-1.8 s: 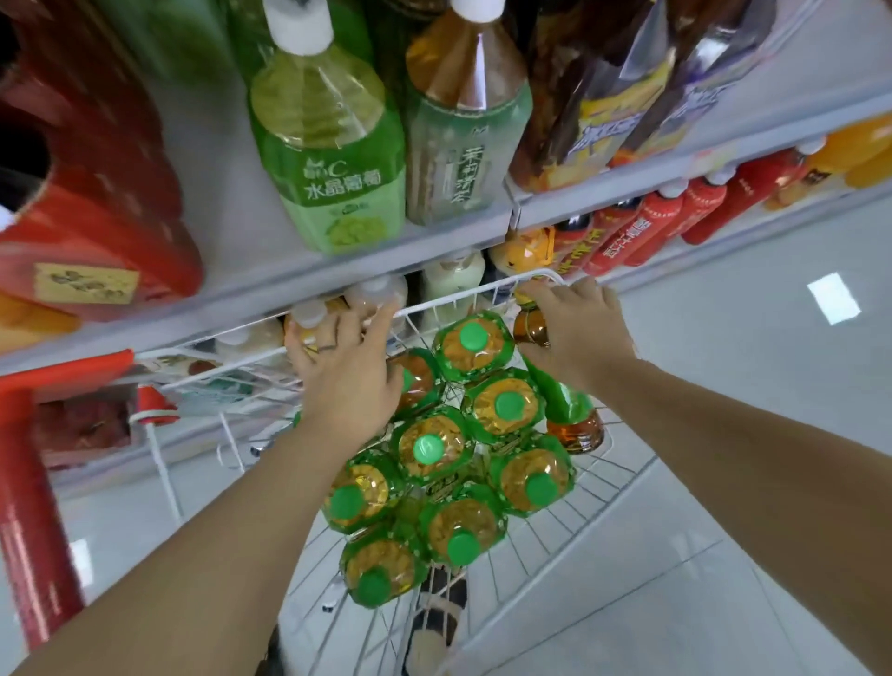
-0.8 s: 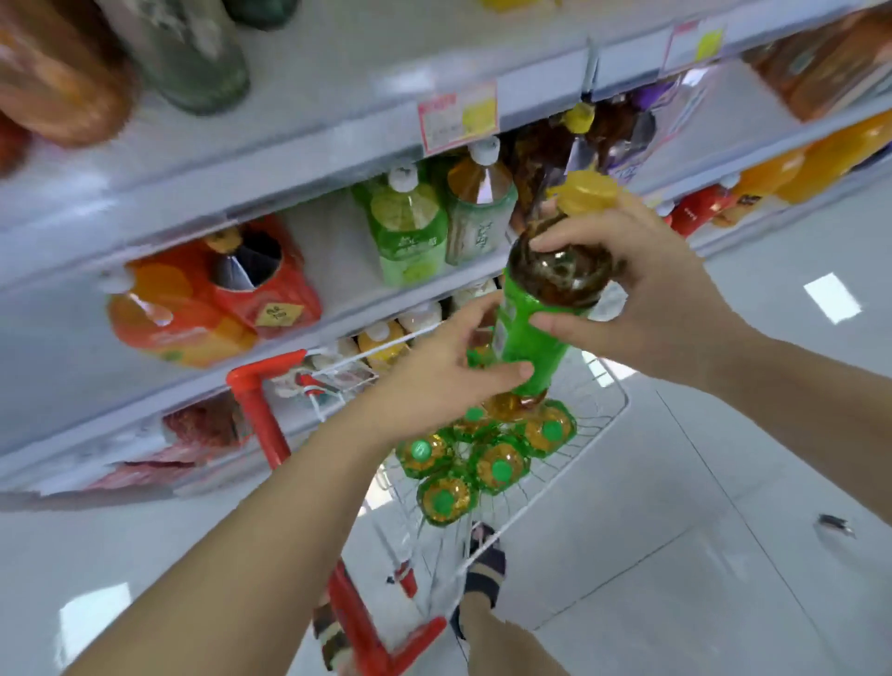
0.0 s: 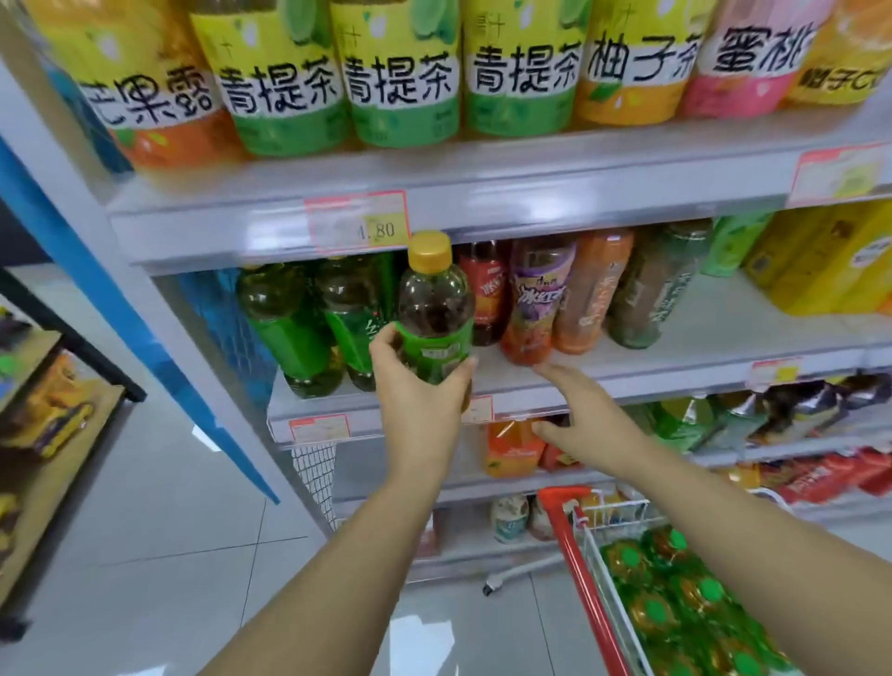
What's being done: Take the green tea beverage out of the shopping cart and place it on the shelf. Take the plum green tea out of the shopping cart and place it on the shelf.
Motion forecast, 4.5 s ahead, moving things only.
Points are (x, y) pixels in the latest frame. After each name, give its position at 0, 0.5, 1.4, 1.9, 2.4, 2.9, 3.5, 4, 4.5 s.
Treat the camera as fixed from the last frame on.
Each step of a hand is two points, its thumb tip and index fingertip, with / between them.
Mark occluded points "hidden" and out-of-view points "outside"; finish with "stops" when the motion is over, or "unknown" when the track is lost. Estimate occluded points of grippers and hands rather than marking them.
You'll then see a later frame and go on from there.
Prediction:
plum green tea bottle with green cap: (693, 592) (693, 592) (693, 592) (692, 592) (753, 568) (609, 542) (429, 498) (429, 436) (427, 417)
left hand: (475, 357)/(411, 319) (480, 325)/(409, 314) (585, 544)/(584, 512) (592, 548)/(592, 525) (739, 611)/(700, 516) (631, 593)/(583, 501) (426, 538)/(402, 476) (438, 482)/(403, 436) (439, 449)/(409, 413)
right hand: (530, 420)/(531, 362) (544, 429)/(533, 376) (707, 607)/(701, 573) (692, 591)/(694, 576) (788, 566)/(795, 553) (626, 531)/(639, 517) (484, 462)/(499, 426) (485, 429)/(500, 404) (485, 435)/(499, 405)

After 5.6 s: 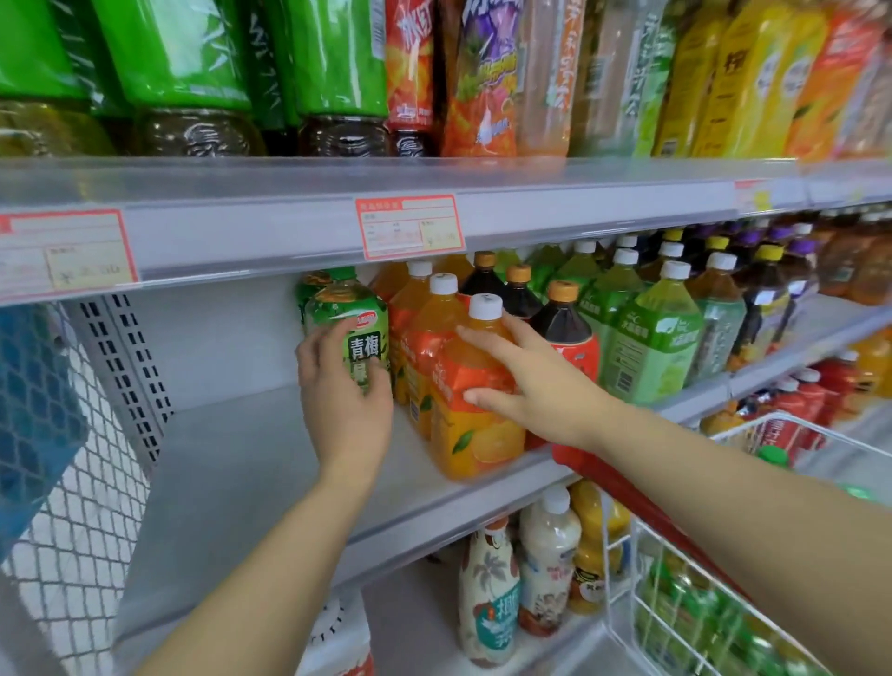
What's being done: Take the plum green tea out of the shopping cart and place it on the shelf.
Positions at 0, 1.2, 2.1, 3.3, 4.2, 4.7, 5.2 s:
plum green tea bottle with green cap: hidden (747, 533) (459, 411) (265, 351) (273, 339) stops
left hand: (373, 358)/(355, 317) (659, 424)/(675, 438) (492, 477)/(393, 362) (285, 378)/(216, 330) (396, 398)/(407, 377) (669, 426)/(687, 437) (666, 428)/(682, 455)
right hand: (462, 393)/(454, 324) (735, 487)/(740, 465) (474, 286)/(489, 319) (442, 385)/(459, 326) (454, 399)/(453, 331) (770, 507)/(751, 485) (684, 558)/(684, 534)

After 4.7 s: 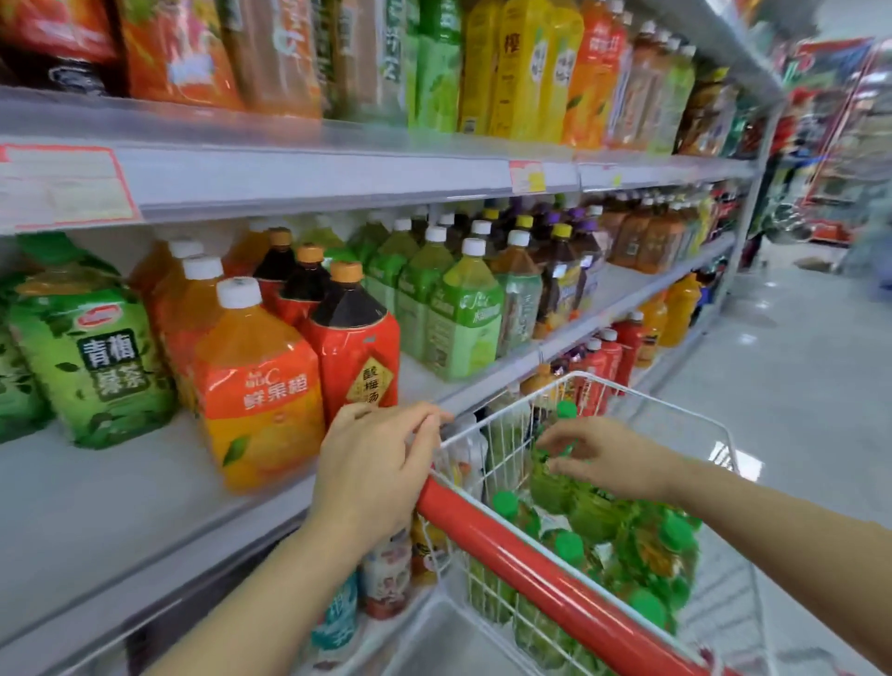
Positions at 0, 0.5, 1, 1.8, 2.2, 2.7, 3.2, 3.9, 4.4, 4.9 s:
plum green tea bottle with green cap: (502, 557) (500, 553) (532, 365) outside outside outside outside stops
plum green tea bottle with green cap: (557, 597) (557, 597) (557, 597) (557, 597) (557, 597) (557, 597) (557, 597) (557, 597) (564, 524) (371, 362)
left hand: (431, 407)/(456, 413) (426, 410)/(454, 431) (473, 381)/(410, 271) outside outside outside (41, 381)/(40, 337) (430, 397)/(452, 405) (440, 398)/(461, 410) (421, 376)/(312, 231)
right hand: (542, 462)/(532, 444) (484, 521)/(488, 497) (496, 240)/(524, 233) (187, 385)/(205, 307) (194, 397)/(208, 322) (199, 401)/(215, 328) (220, 395)/(212, 346) (555, 553)/(535, 518) (542, 483)/(558, 468) (363, 169)/(402, 189)

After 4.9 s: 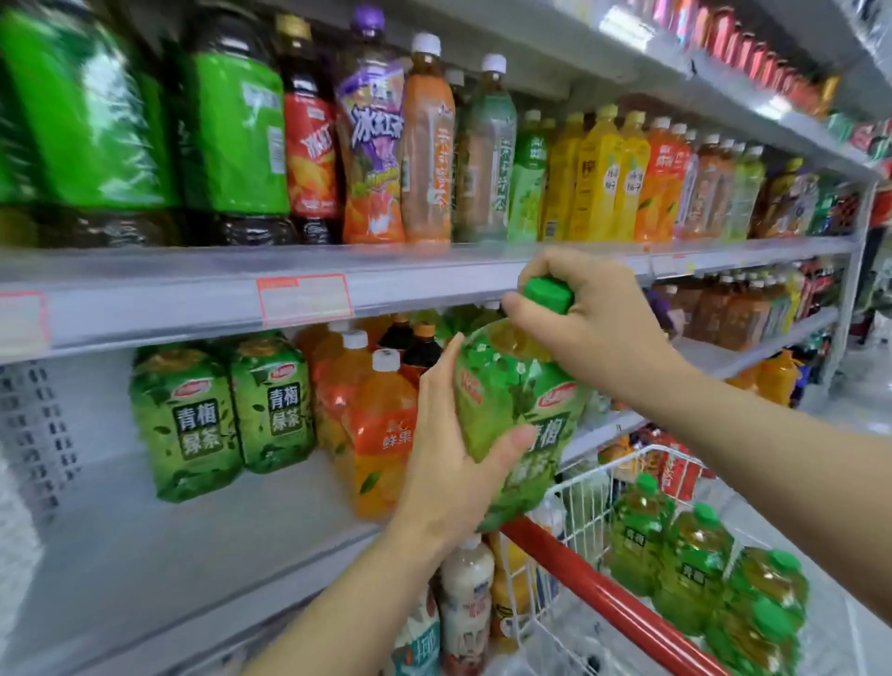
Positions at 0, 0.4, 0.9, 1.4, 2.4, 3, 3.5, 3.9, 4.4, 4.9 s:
plum green tea bottle with green cap: (519, 411) (262, 474) (77, 486) (51, 438) (58, 418) stops
plum green tea bottle with green cap: (764, 585) hidden hidden hidden hidden (755, 580) (762, 574) (751, 421) (394, 421) (127, 462)
left hand: (539, 424)/(468, 329) (338, 479)/(249, 399) (137, 456)/(13, 423) (122, 486)/(64, 418) (391, 432)/(409, 418) (568, 464)/(570, 461) (560, 461)/(563, 464) (571, 462)/(571, 437) (459, 490)/(345, 372) (204, 469)/(34, 427)
right hand: (504, 295)/(524, 304) (362, 358)/(377, 383) (344, 444)/(355, 389) (345, 440)/(355, 386) (448, 438)/(435, 421) (727, 557)/(724, 521) (754, 538)/(767, 535) (744, 335)/(744, 333) (388, 331)/(389, 318) (343, 431)/(348, 383)

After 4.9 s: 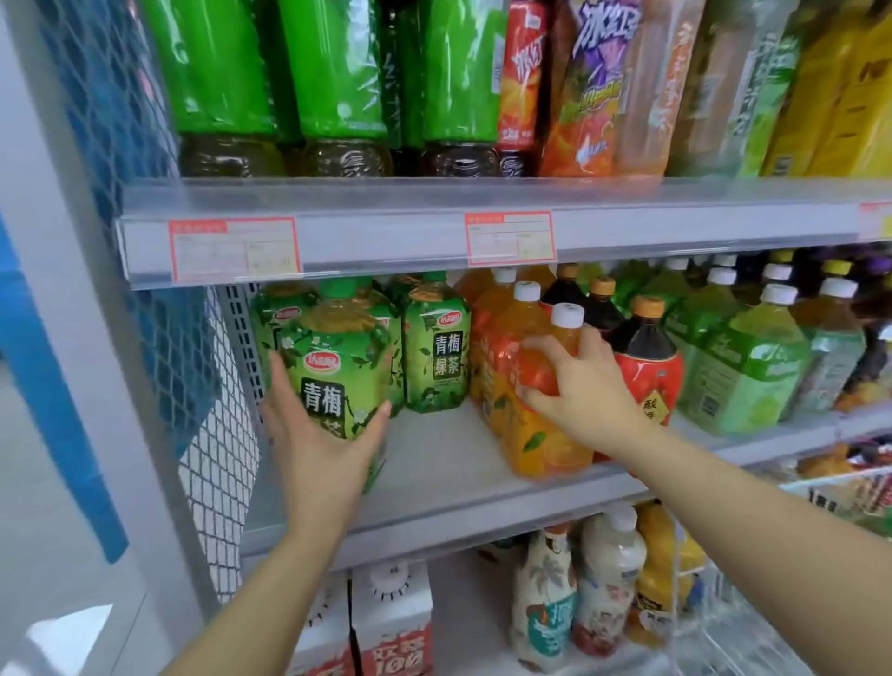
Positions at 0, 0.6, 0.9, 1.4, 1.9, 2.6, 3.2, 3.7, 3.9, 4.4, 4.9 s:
plum green tea bottle with green cap: (339, 383) (283, 359) (293, 367) stops
plum green tea bottle with green cap: outside outside outside outside outside outside (470, 387) (452, 368) (453, 357) (456, 377) (456, 377)
left hand: (394, 401)/(274, 342) (315, 388)/(238, 344) (401, 378)/(373, 321) (790, 459)/(792, 450) (780, 455)/(774, 465) outside/(858, 332) (506, 414)/(418, 344) (487, 380)/(400, 332) (488, 388)/(418, 337) (784, 462)/(774, 465) (772, 457)/(774, 479)
right hand: (516, 386)/(523, 337) (514, 387)/(522, 334) (551, 409)/(531, 358) outside outside outside (555, 405)/(548, 335) (558, 402)/(548, 327) (566, 407)/(553, 328) outside (860, 549)/(855, 517)

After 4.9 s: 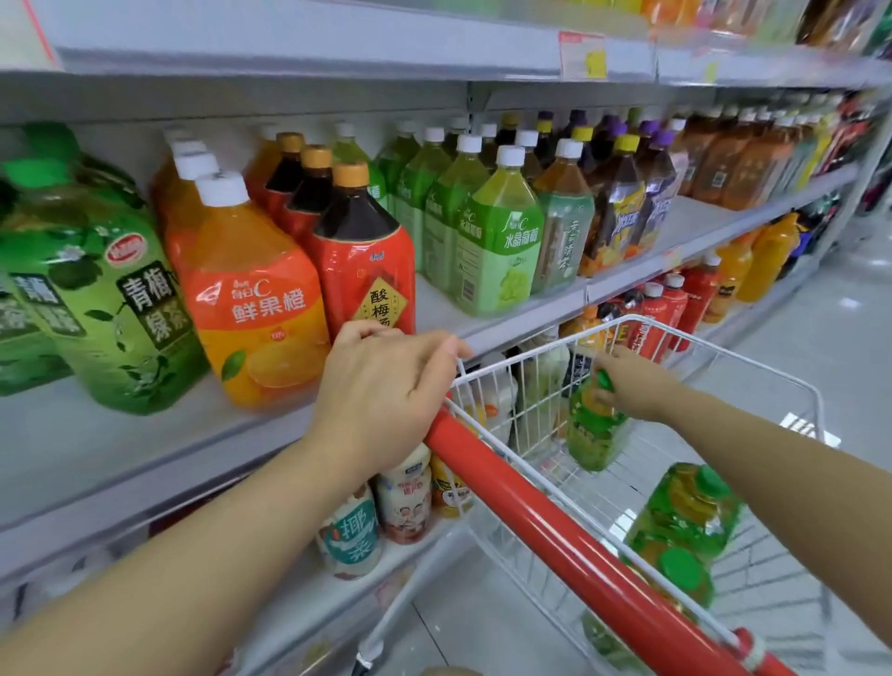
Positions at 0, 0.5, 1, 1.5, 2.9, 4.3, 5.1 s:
plum green tea bottle with green cap: (596, 421) (636, 362) (421, 195) outside outside stops
plum green tea bottle with green cap: (686, 516) (686, 516) (686, 516) (686, 516) (686, 516) hidden outside
left hand: (445, 328)/(474, 351) (497, 332)/(505, 305) (332, 225)/(356, 152) outside (503, 379)/(522, 368) (493, 277)/outside outside
right hand: (588, 393)/(588, 367) (621, 266)/(650, 267) outside (190, 327)/(193, 252) (653, 402)/(639, 375) outside (181, 318)/(193, 233)

